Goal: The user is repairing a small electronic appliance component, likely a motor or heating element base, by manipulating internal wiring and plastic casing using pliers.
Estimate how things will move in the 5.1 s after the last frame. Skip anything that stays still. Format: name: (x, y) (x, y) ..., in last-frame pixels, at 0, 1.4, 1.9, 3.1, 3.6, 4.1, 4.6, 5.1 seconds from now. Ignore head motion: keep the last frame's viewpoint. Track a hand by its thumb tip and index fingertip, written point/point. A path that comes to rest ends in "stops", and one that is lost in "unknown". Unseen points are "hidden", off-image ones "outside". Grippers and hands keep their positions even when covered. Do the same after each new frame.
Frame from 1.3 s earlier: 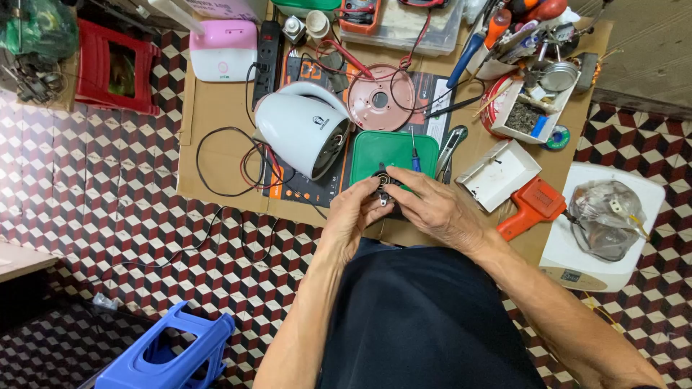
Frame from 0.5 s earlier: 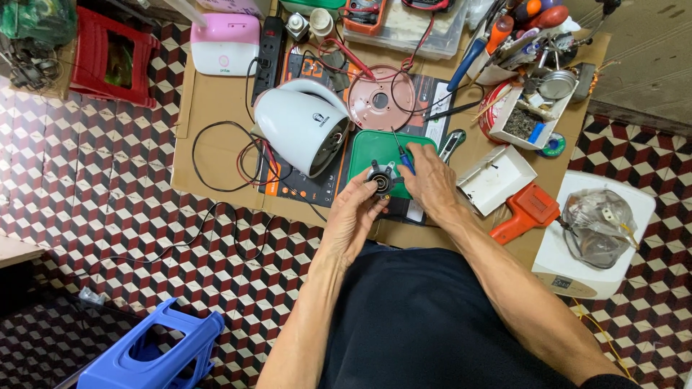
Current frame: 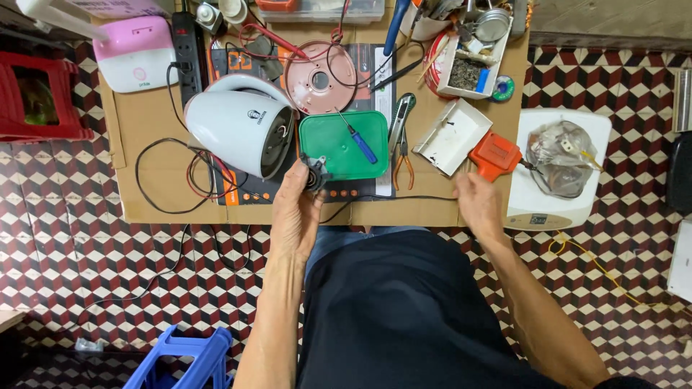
black round kettle connector: (314, 174) (297, 183) (292, 186) (293, 190) (296, 192) (295, 193) (295, 195) (298, 185)
orange-handled needle-nose pliers: (403, 159) (363, 216) (348, 215) (342, 217) (347, 218) (349, 218) (350, 219) (375, 200)
left hand: (299, 169)/(309, 156) (297, 189)/(293, 166) (297, 192)/(289, 168) (305, 198)/(293, 172) (308, 200)/(295, 173) (307, 203)/(297, 175) (308, 204)/(298, 176) (313, 188)/(302, 169)
right hand: (459, 179)/(454, 187) (373, 228)/(360, 238) (363, 221)/(352, 243) (355, 218)/(354, 253) (363, 217)/(363, 255) (366, 217)/(365, 254) (368, 218)/(369, 256) (386, 213)/(380, 234)

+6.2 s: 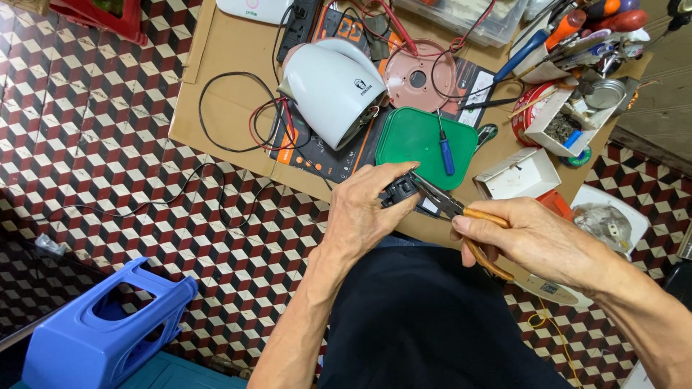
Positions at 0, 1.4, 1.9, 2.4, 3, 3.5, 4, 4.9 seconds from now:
black round kettle connector: (398, 191) (404, 204) (405, 205) (403, 184) (390, 177) (378, 180) (366, 179) (369, 181)
orange-handled needle-nose pliers: (454, 211) (463, 227) (463, 227) (455, 218) (460, 208) (451, 215) (431, 216) (422, 210)
left hand: (417, 198)/(415, 163) (407, 220)/(418, 180) (415, 216)/(420, 185) (418, 195)/(413, 169) (409, 188)/(401, 166) (381, 186)/(384, 167) (363, 181)/(371, 166) (386, 192)/(376, 167)
right hand: (453, 219)/(470, 261) (466, 234)/(485, 267) (465, 234)/(484, 269) (469, 223)/(457, 250) (462, 220)/(450, 234) (457, 228)/(448, 249) (440, 229)/(429, 252) (429, 218)/(433, 260)

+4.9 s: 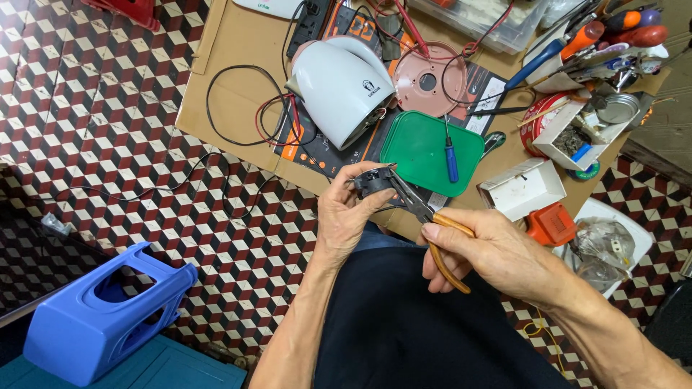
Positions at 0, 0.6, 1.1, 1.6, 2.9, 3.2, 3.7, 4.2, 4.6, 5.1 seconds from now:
black round kettle connector: (373, 183) (383, 191) (381, 201) (380, 205) (434, 192) (434, 190) (434, 188) (440, 194) (438, 196) (445, 190)
orange-handled needle-nose pliers: (425, 215) (443, 225) (450, 234) (449, 238) (477, 190) (473, 197) (477, 193) (496, 171) (475, 169) (481, 165)
left hand: (389, 194)/(381, 169) (400, 205)/(392, 175) (396, 216)/(395, 188) (394, 220)/(395, 193) (416, 197)/(422, 175) (424, 197)/(421, 167) (429, 196)/(417, 167) (445, 215)/(426, 172) (441, 215)/(428, 179) (448, 210)/(428, 179)
right hand: (431, 223)/(433, 266) (447, 239)/(455, 273) (457, 247)/(466, 283) (457, 248)/(466, 285) (461, 198)/(470, 188) (460, 200)/(469, 191) (461, 199)/(471, 190) (477, 189)/(469, 184) (463, 188)/(460, 191) (469, 180)/(478, 181)

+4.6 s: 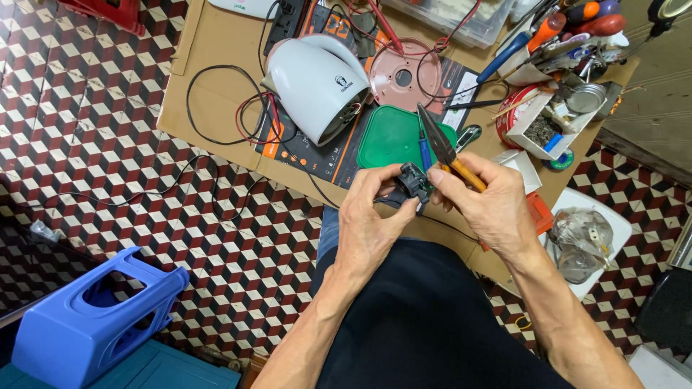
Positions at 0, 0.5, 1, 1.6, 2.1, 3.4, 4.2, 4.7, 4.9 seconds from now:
black round kettle connector: (412, 184) (418, 177) (418, 177) (414, 183) (386, 176) (378, 185) (378, 195) (378, 200) (377, 201)
orange-handled needle-nose pliers: (447, 157) (452, 152) (453, 153) (461, 147) (442, 214) (443, 219) (448, 227) (450, 233) (451, 234)
left hand: (415, 202)/(401, 167) (422, 197)/(402, 167) (421, 196)/(404, 166) (404, 179)/(415, 165) (386, 170)/(387, 159) (386, 194)/(390, 170) (388, 208)/(394, 181) (386, 213)/(393, 188) (385, 215)/(394, 190)
right hand: (435, 175)/(434, 178) (440, 167)/(450, 168) (439, 166)/(450, 175) (442, 166)/(437, 165) (442, 231)/(434, 252) (452, 230)/(455, 264) (454, 239)/(459, 272) (458, 244)/(478, 279) (459, 246)/(478, 280)

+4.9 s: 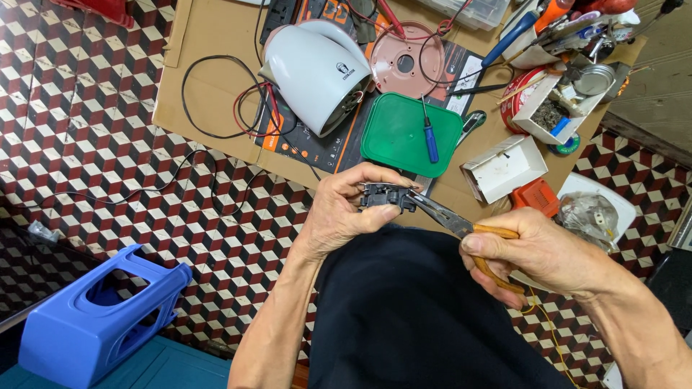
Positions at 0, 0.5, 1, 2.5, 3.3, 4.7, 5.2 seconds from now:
black round kettle connector: (386, 197) (385, 189) (400, 180) (422, 165) (411, 160) (414, 161) (394, 160)
orange-handled needle-nose pliers: (462, 227) (476, 173) (442, 160) (487, 156) (452, 128) (458, 135) (471, 180)
left hand: (394, 211)/(403, 185) (386, 201)/(391, 175) (417, 200)/(384, 145) (417, 190)/(376, 147) (426, 176)/(396, 137) (409, 166)/(418, 148) (390, 153)/(404, 145)
right hand: (471, 239)/(491, 273) (462, 199)/(452, 189) (430, 176)/(437, 167) (458, 165)/(459, 165) (439, 145)/(440, 158) (441, 150)/(441, 152) (468, 199)/(463, 225)

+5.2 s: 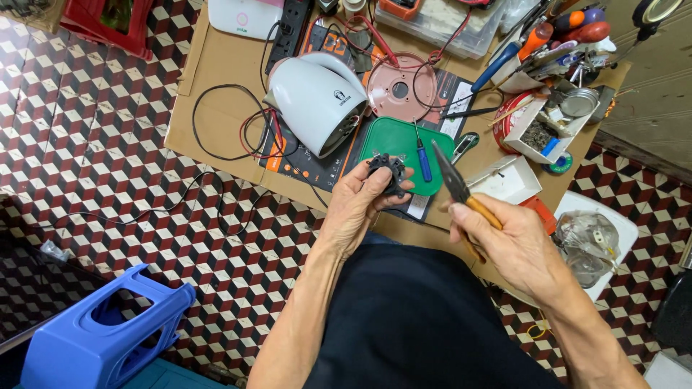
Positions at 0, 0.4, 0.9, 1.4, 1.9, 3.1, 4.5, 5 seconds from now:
black round kettle connector: (387, 175) (385, 182) (377, 183) (373, 184) (369, 185) (371, 189) (374, 194) (374, 197)
orange-handled needle-nose pliers: (461, 193) (441, 219) (434, 219) (435, 215) (437, 212) (441, 215) (450, 219) (452, 223)
left hand: (383, 168)/(397, 161) (391, 181)/(394, 171) (391, 190)/(387, 171) (387, 194)/(383, 171) (386, 196)/(381, 170) (390, 202)/(385, 176) (389, 209)/(393, 180) (388, 212)/(394, 185)
right hand: (458, 211)/(454, 237) (444, 234)/(443, 262) (438, 236)/(440, 267) (438, 225)/(435, 253) (450, 223)/(445, 249) (445, 221)/(446, 253) (445, 239)/(471, 267) (449, 242)/(475, 268)

